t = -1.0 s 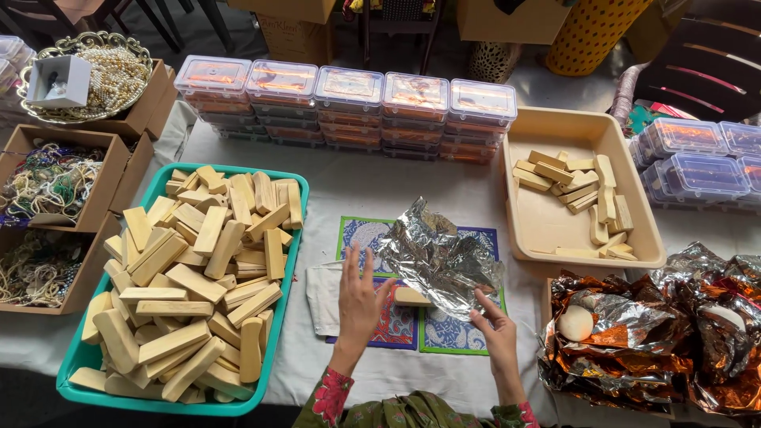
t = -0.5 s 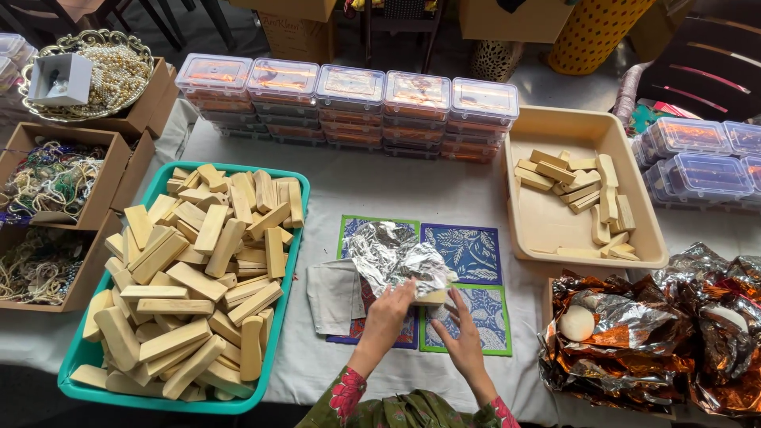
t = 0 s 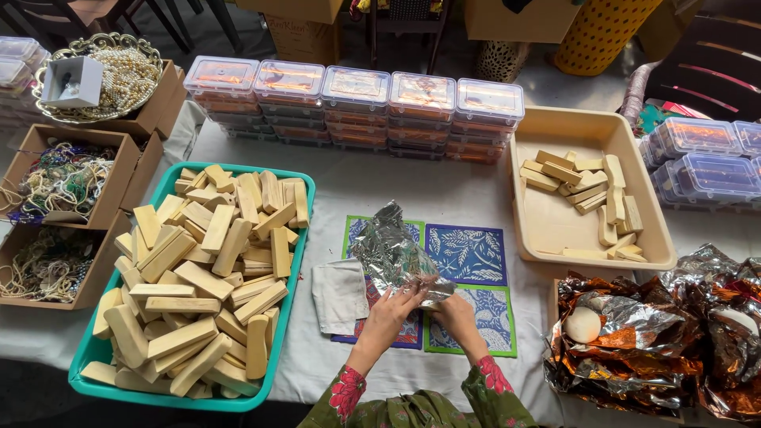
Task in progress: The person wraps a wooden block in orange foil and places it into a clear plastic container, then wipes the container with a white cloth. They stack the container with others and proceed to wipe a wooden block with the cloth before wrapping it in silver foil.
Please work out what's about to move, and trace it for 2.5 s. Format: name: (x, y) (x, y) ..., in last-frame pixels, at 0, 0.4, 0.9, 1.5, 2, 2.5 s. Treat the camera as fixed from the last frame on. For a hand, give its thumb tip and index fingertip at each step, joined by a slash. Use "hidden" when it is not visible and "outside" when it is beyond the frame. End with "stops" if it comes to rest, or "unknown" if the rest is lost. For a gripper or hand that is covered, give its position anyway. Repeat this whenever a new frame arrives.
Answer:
silver foil sheet: (396, 254) (425, 276) (426, 272) (425, 277) (428, 276) (430, 273)
wooden block: (430, 303) (494, 314) (433, 298) (437, 301) (424, 310) (428, 315)
left hand: (401, 310)/(424, 287) (417, 321)/(433, 310) (424, 332)/(427, 315) (406, 323)/(404, 296) (417, 314)/(411, 299) (423, 329)/(419, 302)
right hand: (433, 314)/(431, 297) (489, 329)/(506, 310) (439, 316)/(442, 290) (451, 314)/(446, 288) (445, 322)/(430, 298) (438, 332)/(433, 302)

